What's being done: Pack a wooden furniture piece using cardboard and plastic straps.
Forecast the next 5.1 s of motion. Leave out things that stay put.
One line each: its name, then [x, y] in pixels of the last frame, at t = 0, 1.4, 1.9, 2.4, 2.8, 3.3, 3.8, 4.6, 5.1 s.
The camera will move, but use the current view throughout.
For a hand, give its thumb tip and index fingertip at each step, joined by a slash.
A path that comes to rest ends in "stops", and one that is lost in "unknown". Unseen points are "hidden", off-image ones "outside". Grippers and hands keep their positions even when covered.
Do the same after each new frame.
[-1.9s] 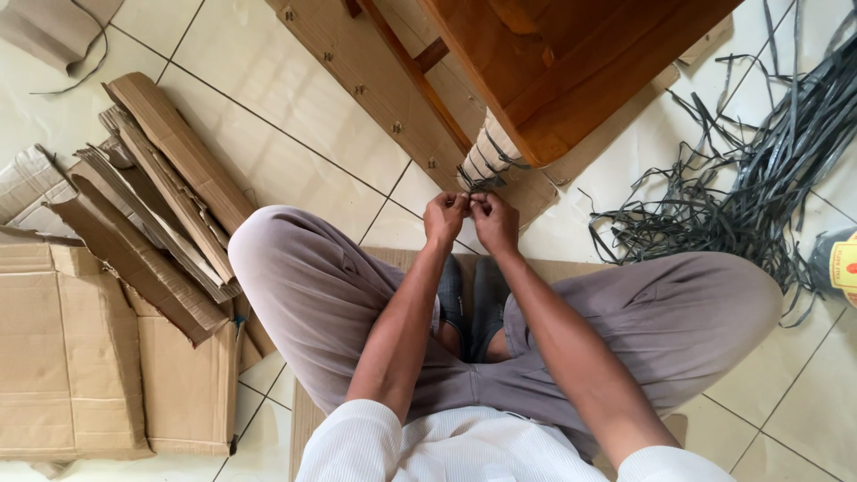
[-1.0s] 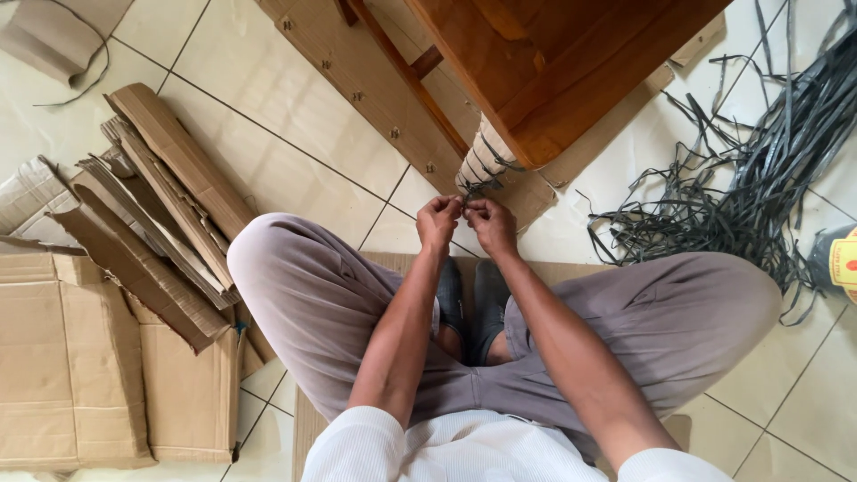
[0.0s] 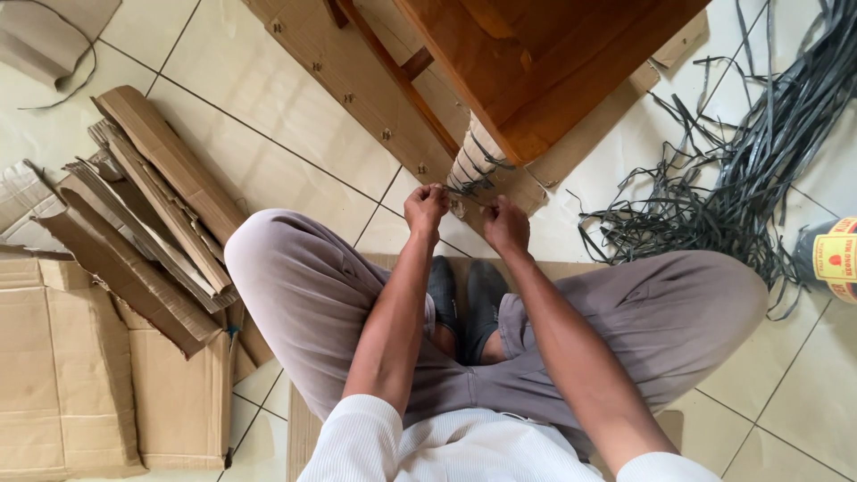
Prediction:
wooden chair: [529, 62] [529, 62] [529, 62] [529, 62] [573, 45] [562, 3] outside outside outside
large flat cardboard sheet: [422, 120] [422, 120] [422, 120] [422, 120] [422, 120] [422, 120] [422, 120] [423, 107] [441, 113]
black plastic strap: [465, 191] [467, 235] stops
right hand: [485, 205]/[490, 207] [483, 213]/[493, 215] [477, 212]/[486, 213] [534, 152]/[535, 154] [676, 26]/outside [659, 38]/[724, 11] [668, 103]/[728, 43] [745, 16]/outside outside

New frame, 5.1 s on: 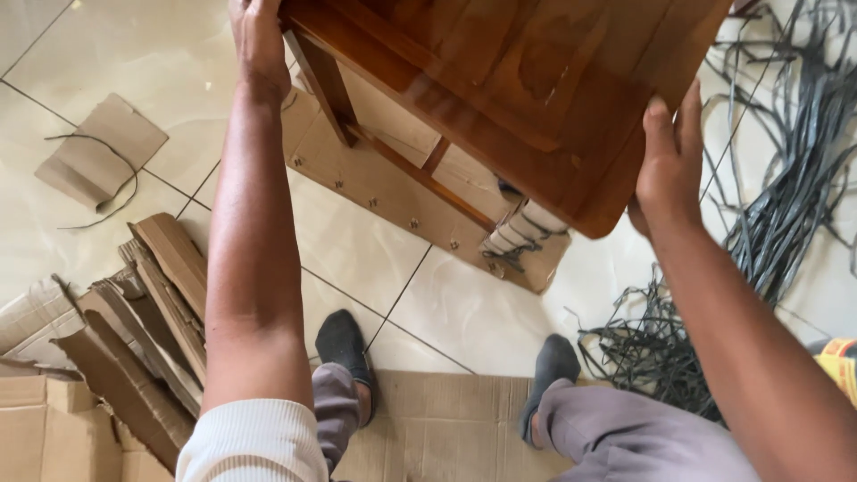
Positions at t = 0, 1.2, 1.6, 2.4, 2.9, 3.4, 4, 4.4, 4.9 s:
wooden chair: [516, 87] [492, 95] [496, 95] [506, 92] stops
large flat cardboard sheet: [428, 201] [435, 194] [417, 164] stops
folded cardboard strip with yellow print: [163, 297] [163, 297] [163, 297] [152, 291] [162, 278] [167, 273] [280, 260] [284, 269] [350, 266]
plain rolled cardboard strip: hidden hidden hidden hidden hidden hidden [287, 226] [282, 222] [322, 196]
left hand: outside [333, 120]/[317, 104] [342, 140]/[309, 106] [231, 306]/[210, 309] [244, 307]/[224, 317] [244, 292]/[217, 301] [344, 274]/[327, 284] [356, 282]/[336, 283] [404, 291]/[394, 282]
right hand: [653, 105]/[693, 75] [679, 37]/[673, 41] [683, 53]/[678, 36] [361, 279]/[352, 266] [364, 291]/[360, 283] [371, 291]/[368, 284] [372, 272]/[369, 264] [364, 264]/[362, 257] [376, 268]/[373, 258]

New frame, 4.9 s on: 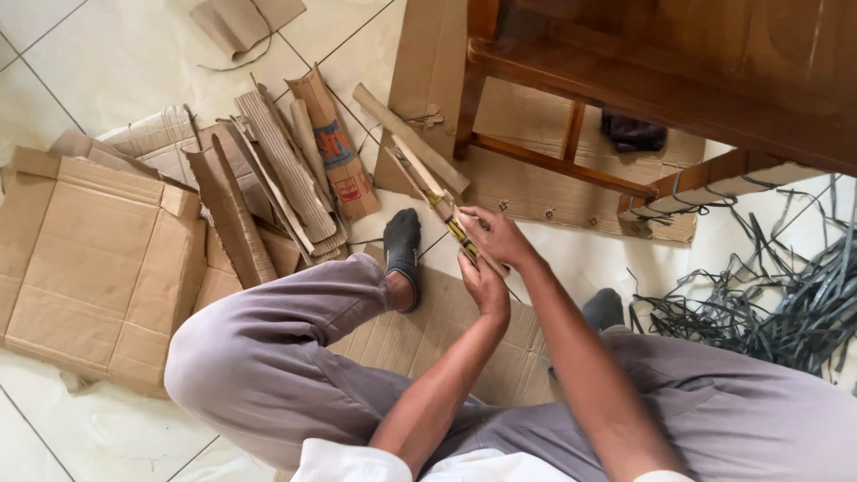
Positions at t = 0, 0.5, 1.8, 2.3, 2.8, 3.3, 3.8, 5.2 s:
folded cardboard strip with yellow print: [446, 208] [538, 245] [605, 183] [608, 183] [597, 176] [593, 183] [593, 183] [578, 207]
black plastic strap: hidden hidden hidden hidden hidden hidden [710, 323] [612, 304]
left hand: [480, 251]/[471, 240] [522, 299]/[527, 288] [558, 176]/[580, 161] [562, 188]/[574, 168] [582, 211]/[590, 164] [595, 278]/[617, 248] [601, 276]/[613, 266] [641, 236]/[640, 228]
right hand: [462, 220]/[460, 211] [527, 198]/[527, 189] [636, 198]/[610, 203] [630, 201]/[615, 225] [728, 313]/[737, 322] [713, 356]/[701, 332] [715, 330]/[706, 319] [620, 274]/[615, 276]

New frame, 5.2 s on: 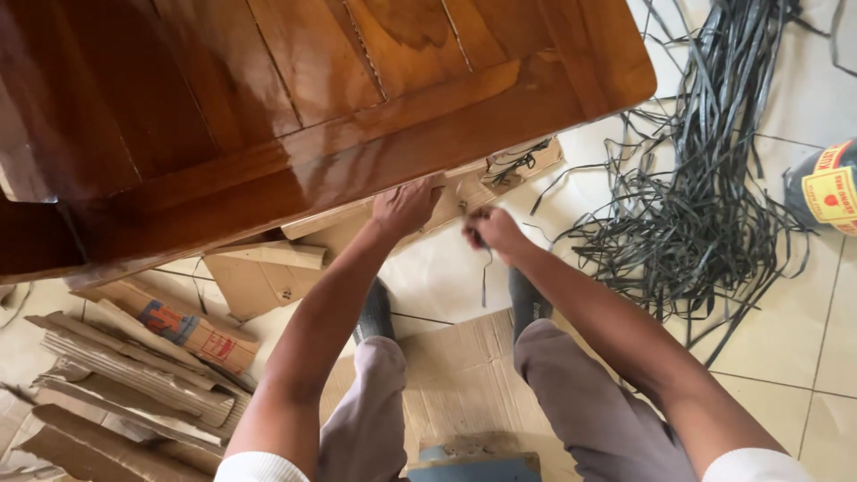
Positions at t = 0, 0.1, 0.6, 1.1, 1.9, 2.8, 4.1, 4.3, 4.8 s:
black plastic strap: [482, 248] [478, 226] [472, 217] [464, 195] [452, 170] [453, 172] [465, 172] [463, 173] [461, 180]
left hand: [441, 190]/[437, 180] [443, 189]/[435, 180] [456, 169]/[447, 169] [454, 160]/[449, 154] [450, 172]/[446, 164] [445, 173]/[443, 157] [447, 164]/[444, 156] stops
right hand: [469, 218]/[467, 222] [470, 199]/[465, 198] [467, 183]/[466, 182] [464, 194]/[452, 193] [456, 146]/[450, 169] [459, 144]/[453, 159] [474, 173]/[463, 170] [461, 185]/[455, 176] [462, 185]/[458, 186]

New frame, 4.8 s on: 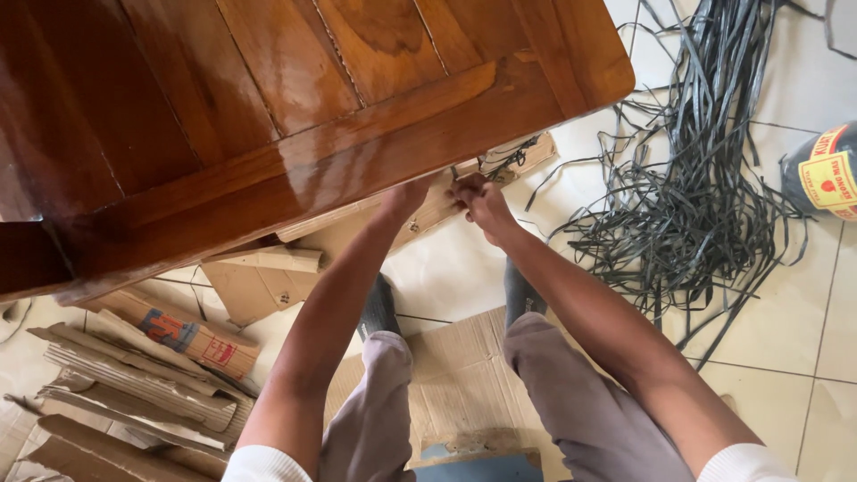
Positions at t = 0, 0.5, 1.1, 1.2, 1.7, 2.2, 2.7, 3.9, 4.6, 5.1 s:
left hand: [436, 165]/[433, 156] [431, 167]/[428, 156] [453, 169]/[445, 156] [455, 168]/[447, 157] [453, 173]/[448, 164] [452, 178]/[450, 167] [447, 171]/[444, 162] [438, 172]/[434, 162] [419, 163]/[422, 161] [435, 168]/[433, 164]
right hand: [457, 188]/[453, 189] [458, 188]/[455, 191] [466, 196]/[467, 190] [464, 197]/[461, 193] [458, 198]/[456, 190] [465, 183]/[466, 172] [465, 180]/[461, 175] [468, 180]/[461, 175] [476, 192]/[466, 182] [468, 180]/[459, 173]

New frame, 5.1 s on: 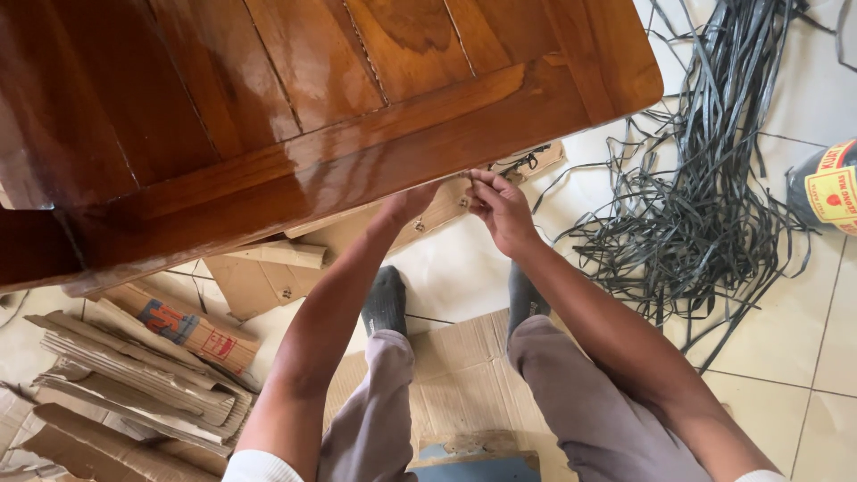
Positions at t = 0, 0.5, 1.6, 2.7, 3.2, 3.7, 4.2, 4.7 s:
black plastic strap: [467, 175] [462, 177] [461, 178] [459, 177] [461, 179] [468, 187] [470, 200] [547, 209]
left hand: [444, 171]/[442, 167] [447, 170]/[446, 163] [455, 175]/[454, 172] [450, 175]/[447, 171] [452, 173]/[450, 170] [451, 174]/[447, 168] [459, 179]/[452, 169] [477, 202]/[464, 175]
right hand: [477, 184]/[468, 177] [463, 178]/[465, 177] [466, 176]/[467, 175] [465, 182]/[463, 176] [465, 183]/[463, 178] [473, 195]/[470, 197] [468, 208]/[471, 208] [532, 218]/[536, 214]

